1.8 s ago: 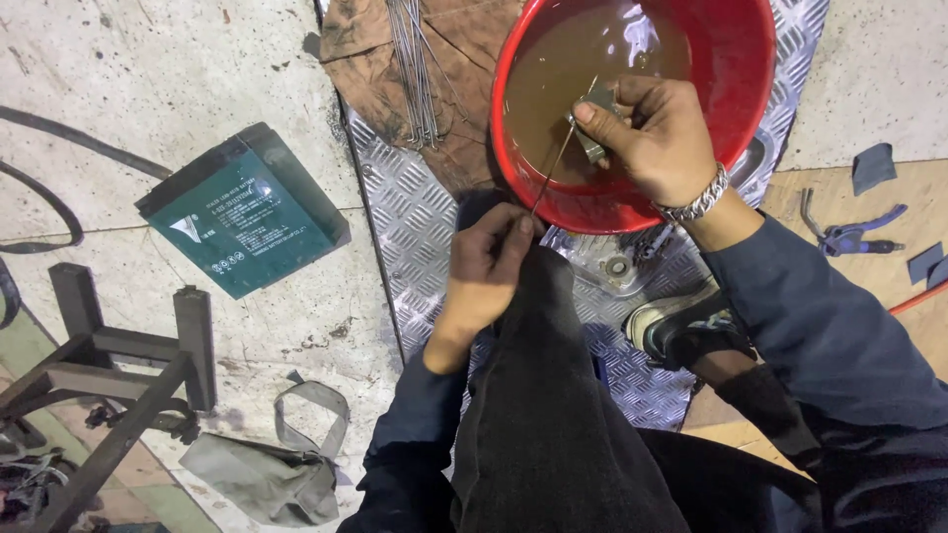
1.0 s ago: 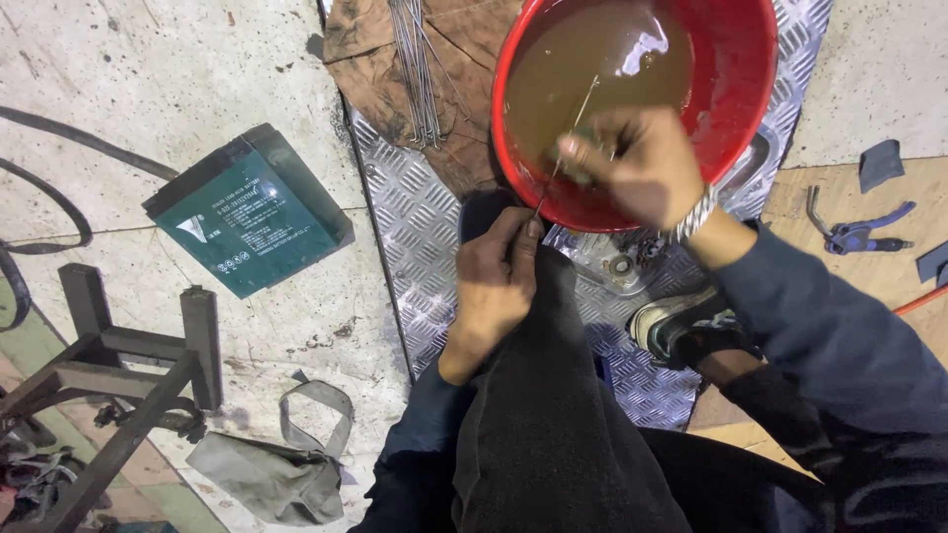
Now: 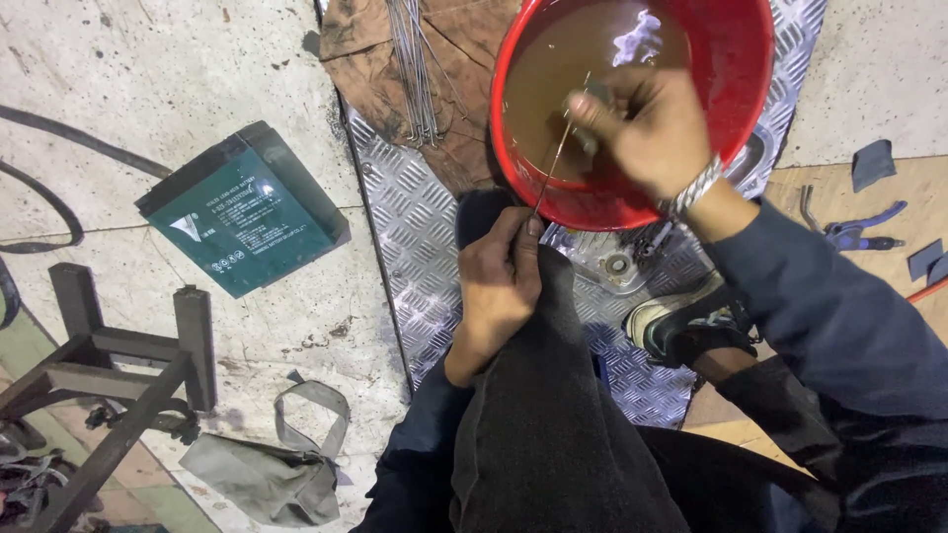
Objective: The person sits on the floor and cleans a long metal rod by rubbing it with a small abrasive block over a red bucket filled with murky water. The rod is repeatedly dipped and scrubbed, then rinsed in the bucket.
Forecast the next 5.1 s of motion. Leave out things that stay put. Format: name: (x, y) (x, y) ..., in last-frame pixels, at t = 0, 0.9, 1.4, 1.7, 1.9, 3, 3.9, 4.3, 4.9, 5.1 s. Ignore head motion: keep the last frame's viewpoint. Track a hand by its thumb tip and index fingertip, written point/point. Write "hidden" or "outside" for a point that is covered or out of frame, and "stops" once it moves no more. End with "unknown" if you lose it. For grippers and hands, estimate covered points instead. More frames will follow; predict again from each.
small gray abrasive block: (595, 113) (580, 161) (576, 164) (579, 158) (598, 164) (587, 155) (587, 158) (598, 146) (579, 183) (594, 147)
right hand: (564, 108)/(589, 142) (540, 154)/(562, 175) (548, 159)/(567, 182) (547, 151)/(563, 172) (571, 161)/(583, 168) (551, 163)/(577, 180) (551, 160)/(582, 177) (551, 149)/(581, 169) (543, 170)/(574, 189) (552, 151)/(588, 173)

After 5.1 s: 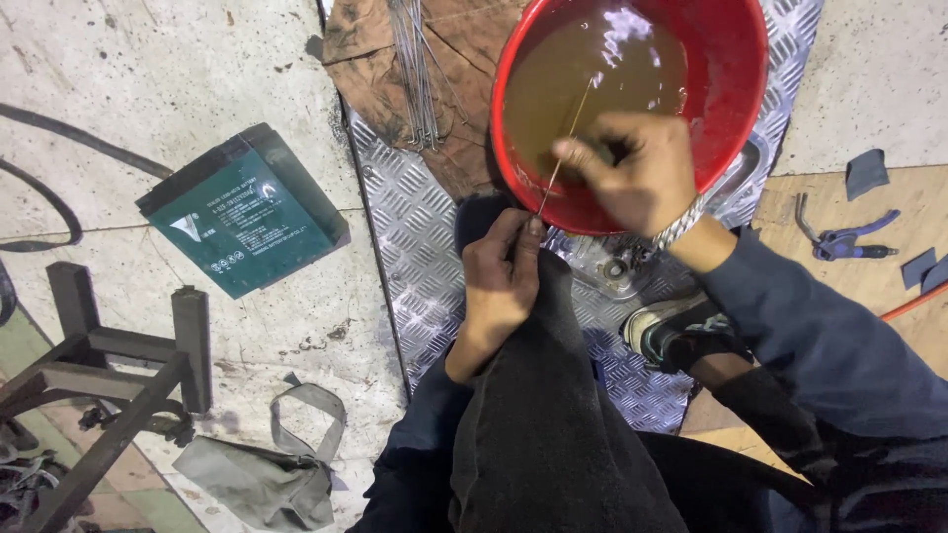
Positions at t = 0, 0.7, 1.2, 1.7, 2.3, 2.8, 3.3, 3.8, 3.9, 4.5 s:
small gray abrasive block: (592, 151) (583, 178) (591, 155) (579, 181) (575, 179) (573, 195) (575, 201) (573, 196) (586, 170) (619, 114)
right hand: (551, 154)/(587, 177) (543, 174)/(578, 193) (550, 158)/(589, 175) (540, 174)/(573, 189) (544, 177)/(567, 190) (535, 188)/(570, 202) (532, 195)/(557, 203) (531, 196)/(559, 202) (536, 172)/(571, 183) (586, 111)/(606, 121)

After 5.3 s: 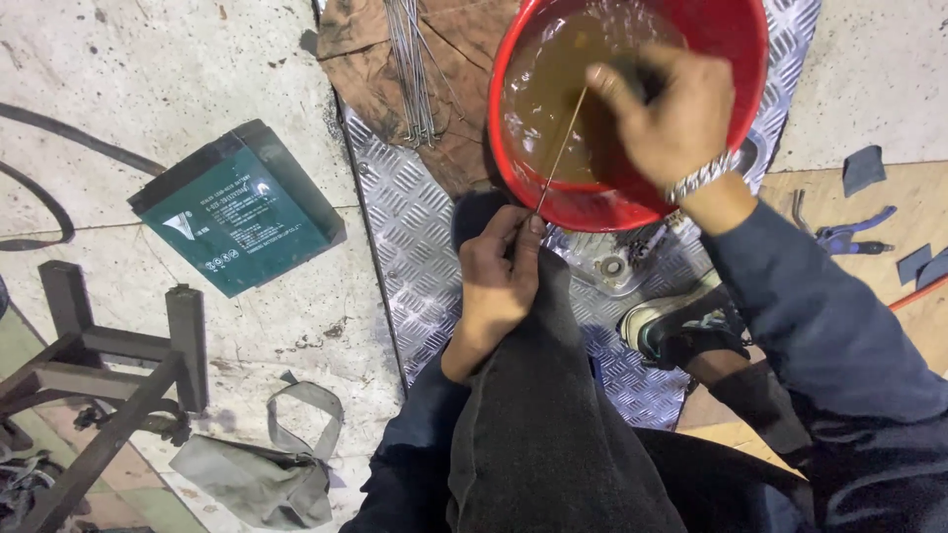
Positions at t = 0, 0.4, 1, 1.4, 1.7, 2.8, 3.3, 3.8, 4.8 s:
small gray abrasive block: (628, 78) (623, 106) (577, 161) (592, 117) (572, 163) (567, 188) (565, 182) (568, 175) (576, 170)
right hand: (582, 77)/(607, 92) (589, 104)/(605, 110) (542, 157)/(573, 176) (552, 113)/(579, 140) (536, 161)/(565, 183) (531, 186)/(577, 197) (527, 180)/(575, 193) (532, 172)/(579, 198) (532, 168)/(585, 187)

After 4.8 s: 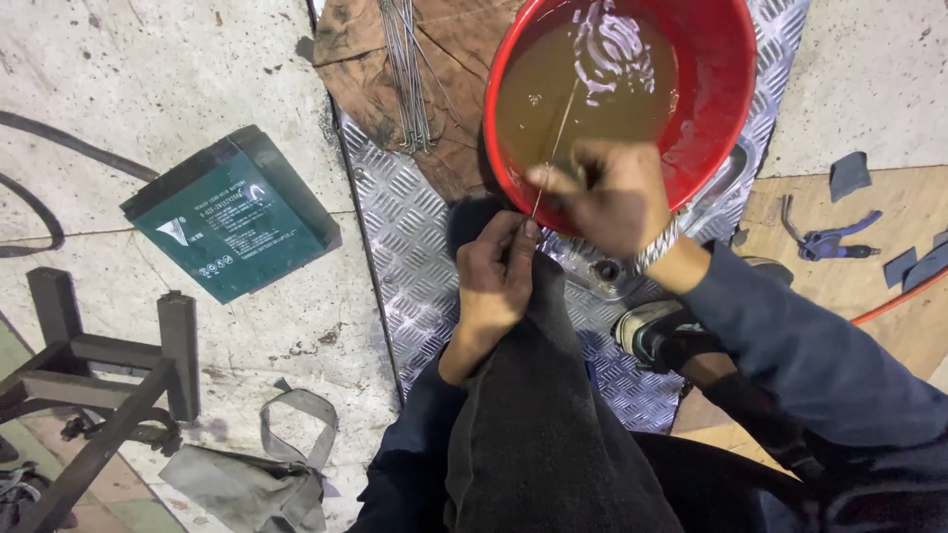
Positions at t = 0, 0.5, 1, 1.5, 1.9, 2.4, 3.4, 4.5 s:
small gray abrasive block: (570, 173) (574, 142) (583, 114) (589, 91) (623, 167) (599, 260) hidden (565, 151)
metal tray of parts: (612, 266) (612, 266) (612, 266) (612, 266) (612, 266) (612, 266) (612, 266) (748, 44)
left hand: (521, 220)/(539, 236) (524, 222)/(538, 240) (530, 226)/(537, 241) (527, 221)/(539, 237) (530, 266)/(513, 254) (527, 310)/(515, 277) (577, 194)/(554, 170) (575, 174)/(559, 153)
right hand: (527, 171)/(580, 190) (531, 139)/(585, 169) (540, 116)/(593, 155) (553, 93)/(594, 115) (617, 177)/(625, 160) (586, 268)/(592, 250) (648, 166)/(662, 146) (661, 175)/(663, 171)

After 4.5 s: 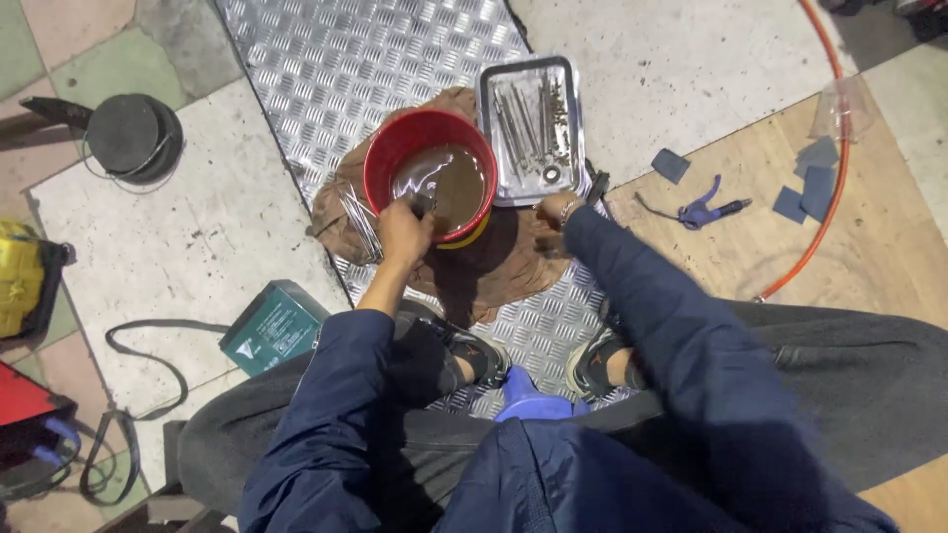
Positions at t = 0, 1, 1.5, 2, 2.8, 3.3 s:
small gray abrasive block: (419, 204) (438, 190) (447, 183) (462, 175) (476, 181) (478, 186)
red plastic bucket: (431, 175) (451, 172) (439, 153) stops
metal tray of parts: (532, 130) (530, 100) stops
left hand: (430, 213)/(420, 208) (462, 209)/(458, 201) (459, 175)/(450, 174) (466, 171)/(455, 167) (480, 173)/(475, 179) (484, 175)/(480, 182)
right hand: (536, 215)/(544, 215) (476, 189)/(483, 187) (509, 179)/(512, 179) (504, 174)/(511, 192) (509, 181)/(505, 187) (507, 187)/(504, 196)

